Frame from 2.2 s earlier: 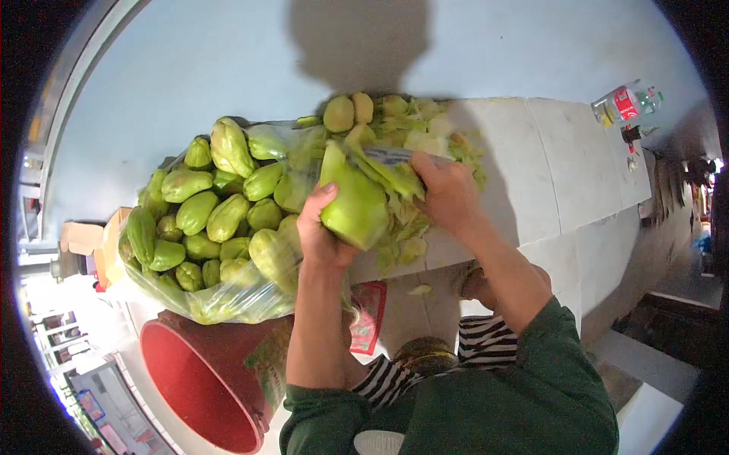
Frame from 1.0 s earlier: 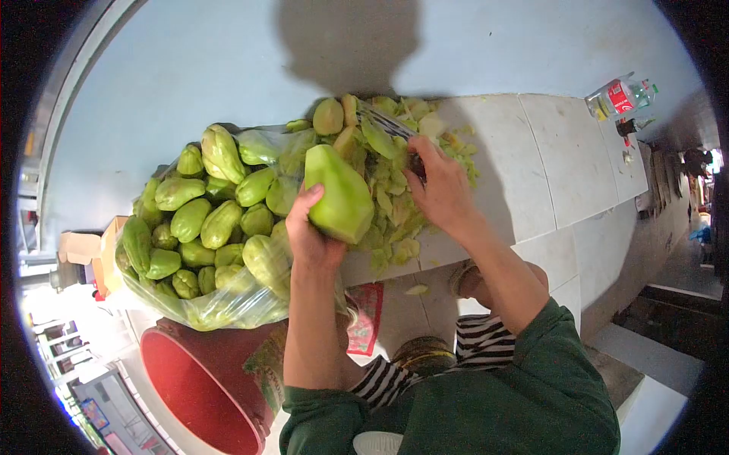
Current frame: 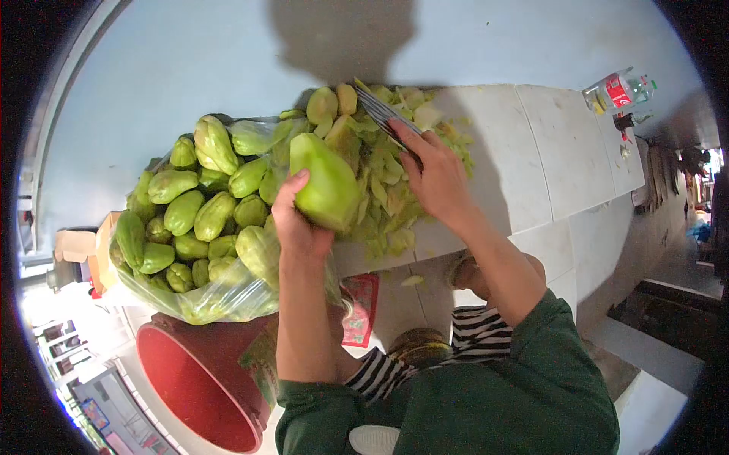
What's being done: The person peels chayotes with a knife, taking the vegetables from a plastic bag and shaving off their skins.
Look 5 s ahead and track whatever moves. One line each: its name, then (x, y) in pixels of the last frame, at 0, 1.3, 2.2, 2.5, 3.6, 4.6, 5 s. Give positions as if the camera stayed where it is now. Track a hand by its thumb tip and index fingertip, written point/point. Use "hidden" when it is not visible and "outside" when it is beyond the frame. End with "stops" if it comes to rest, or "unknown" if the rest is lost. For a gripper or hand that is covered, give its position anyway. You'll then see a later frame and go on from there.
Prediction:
large pale green chayote: (325, 183) (313, 183) (297, 173) (295, 187) (317, 196) (306, 185) (300, 187)
zebra-striped cleaver knife: (387, 118) (364, 150) (355, 193) (356, 186) (349, 167) (368, 145) (393, 152)
left hand: (298, 173)/(317, 156) (282, 173)/(309, 150) (268, 178)/(297, 155) (257, 184)/(284, 156) (277, 196)/(317, 156) (271, 173)/(296, 154) (268, 178)/(292, 160)
right hand: (410, 157)/(397, 121) (392, 174)/(384, 142) (382, 224)/(364, 183) (384, 215)/(368, 174) (388, 196)/(371, 163) (397, 173)/(391, 146) (400, 185)/(386, 147)

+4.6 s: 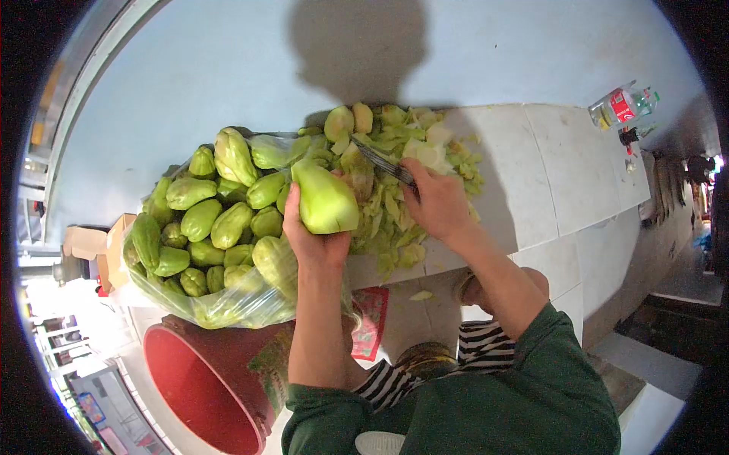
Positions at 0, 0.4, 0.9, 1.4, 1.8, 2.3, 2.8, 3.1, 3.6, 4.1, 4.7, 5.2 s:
large pale green chayote: (326, 199) (320, 200) (306, 204) (311, 208) (312, 205) (311, 205) (311, 206) (313, 205) (315, 204) (318, 198) (313, 199) (327, 196)
zebra-striped cleaver knife: (385, 164) (407, 171) (410, 215) (410, 215) (410, 215) (410, 215) (410, 215) (410, 215) (410, 215) (411, 205) (385, 170) (350, 244)
left hand: (294, 186)/(317, 169) (290, 191)/(313, 175) (272, 197)/(295, 177) (281, 198)/(303, 181) (280, 198)/(304, 177) (278, 196)/(301, 177) (280, 196)/(301, 178) (280, 196)/(303, 176) (282, 194)/(306, 176) (286, 189)/(311, 172) (281, 186)/(307, 173) (294, 179)/(338, 180)
right hand: (411, 190)/(405, 164) (413, 202)/(401, 166) (398, 358)/(383, 333) (423, 424)/(409, 401) (423, 419)/(410, 399) (422, 421)/(408, 400) (422, 421)/(408, 399) (422, 421)/(409, 399) (424, 358)/(420, 334) (420, 237)/(420, 221) (410, 203)/(426, 183) (391, 259)/(391, 241)

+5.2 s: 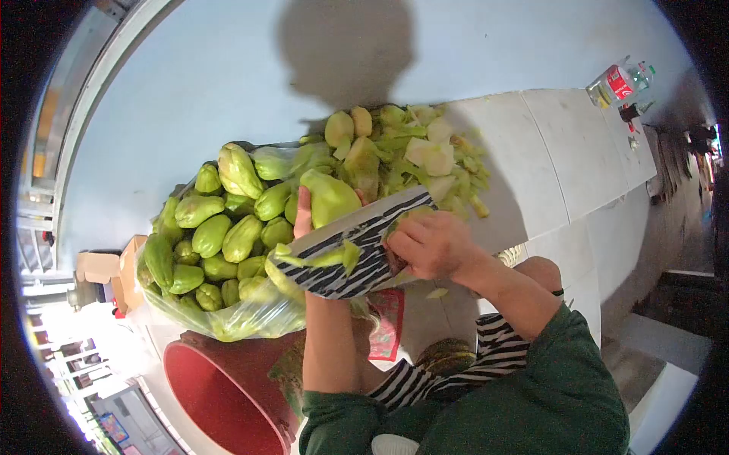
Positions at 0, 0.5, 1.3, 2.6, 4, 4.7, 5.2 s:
large pale green chayote: (331, 202) (324, 188) (322, 204) (343, 226) (334, 196) (331, 213) (325, 213)
zebra-striped cleaver knife: (355, 248) (374, 213) (376, 206) (375, 199) (361, 239) (371, 183) (349, 259)
left hand: (298, 189)/(341, 186) (296, 196)/(328, 183) (296, 197)/(322, 178) (315, 200)/(331, 183) (316, 201)/(331, 182) (296, 200)/(323, 181) (286, 195)/(332, 190)
right hand: (400, 259)/(398, 241) (402, 236)/(401, 223) (398, 244)/(398, 223) (415, 216)/(416, 206) (407, 249)/(409, 232) (406, 213)/(412, 195) (387, 254)/(394, 247)

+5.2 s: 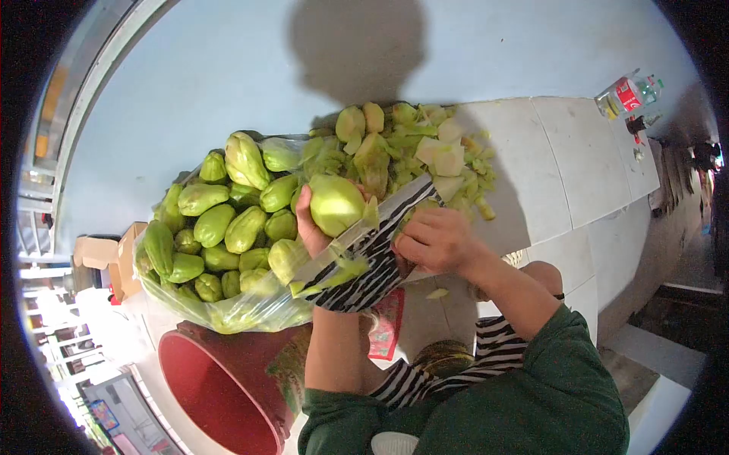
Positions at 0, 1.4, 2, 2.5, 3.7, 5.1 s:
large pale green chayote: (337, 206) (329, 193) (344, 196) (340, 189) (355, 215) (339, 200)
zebra-striped cleaver knife: (367, 253) (374, 227) (375, 246) (377, 233) (381, 213) (372, 240)
left hand: (298, 186)/(345, 184) (295, 189)/(326, 173) (317, 183)/(338, 163) (313, 187)/(334, 164) (329, 205)/(350, 164) (308, 195)/(348, 177)
right hand: (397, 251)/(405, 244) (417, 247)/(414, 224) (419, 256)/(417, 238) (424, 247)/(427, 231) (427, 231)/(433, 216) (410, 245)/(406, 233)

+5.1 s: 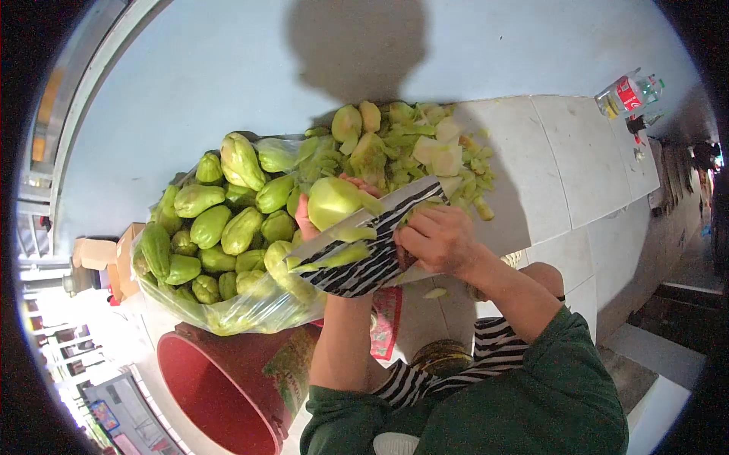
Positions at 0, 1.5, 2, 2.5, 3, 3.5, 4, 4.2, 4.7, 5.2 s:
large pale green chayote: (334, 202) (325, 202) (334, 207) (351, 229) (319, 210) (329, 198) stops
zebra-striped cleaver knife: (367, 243) (379, 217) (374, 222) (385, 193) (380, 178) (367, 235) (368, 233) (372, 225) (371, 237) (373, 237)
left hand: (302, 198)/(342, 179) (296, 196)/(321, 159) (298, 209)/(334, 166) (322, 214)/(357, 160) (275, 199)/(317, 161) (295, 190)/(343, 179) (297, 190)/(342, 176) (290, 192)/(333, 174) stops
right hand: (406, 248)/(401, 236) (419, 238)/(424, 223) (417, 241)/(421, 226) (421, 216)/(430, 203) (413, 211)/(423, 200) (409, 246)/(406, 232) (409, 241)/(413, 231) (414, 241)/(416, 226) (416, 252)/(418, 231) (420, 245)/(425, 236)

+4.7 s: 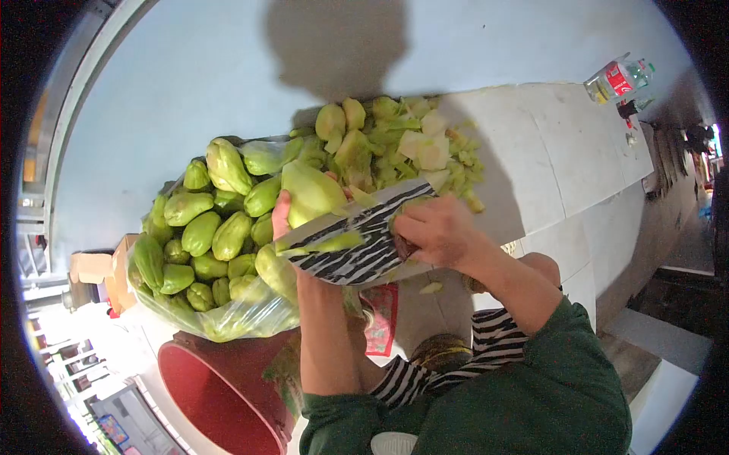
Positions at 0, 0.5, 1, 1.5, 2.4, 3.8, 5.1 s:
large pale green chayote: (312, 195) (313, 195) (308, 198) (317, 203) (333, 220) (319, 196) (315, 194)
zebra-striped cleaver knife: (358, 237) (359, 237) (362, 215) (364, 209) (369, 185) (360, 234) (365, 212)
left hand: (276, 195)/(313, 172) (278, 196)/(313, 172) (279, 201)/(309, 170) (281, 209)/(314, 175) (300, 206)/(331, 176) (281, 193)/(320, 172) (289, 199)/(313, 177)
right hand: (404, 250)/(404, 229) (408, 243)/(412, 233) (411, 231)/(417, 219) (412, 235)/(415, 219) (412, 209)/(414, 194) (403, 242)/(406, 230) (413, 226)/(417, 215)

